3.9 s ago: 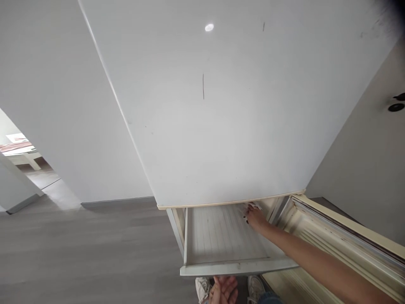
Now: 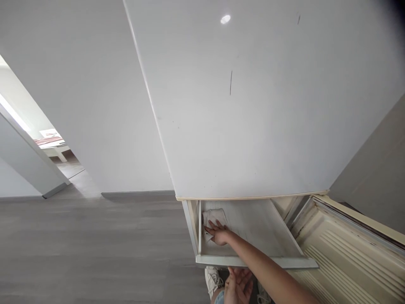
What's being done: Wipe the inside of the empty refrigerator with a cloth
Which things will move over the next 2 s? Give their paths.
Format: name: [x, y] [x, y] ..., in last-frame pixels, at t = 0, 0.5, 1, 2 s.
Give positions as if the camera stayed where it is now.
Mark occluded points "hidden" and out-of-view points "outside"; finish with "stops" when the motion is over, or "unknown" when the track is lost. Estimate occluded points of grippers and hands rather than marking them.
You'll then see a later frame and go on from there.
white cleaning cloth: [214, 221] hidden hidden [241, 233]

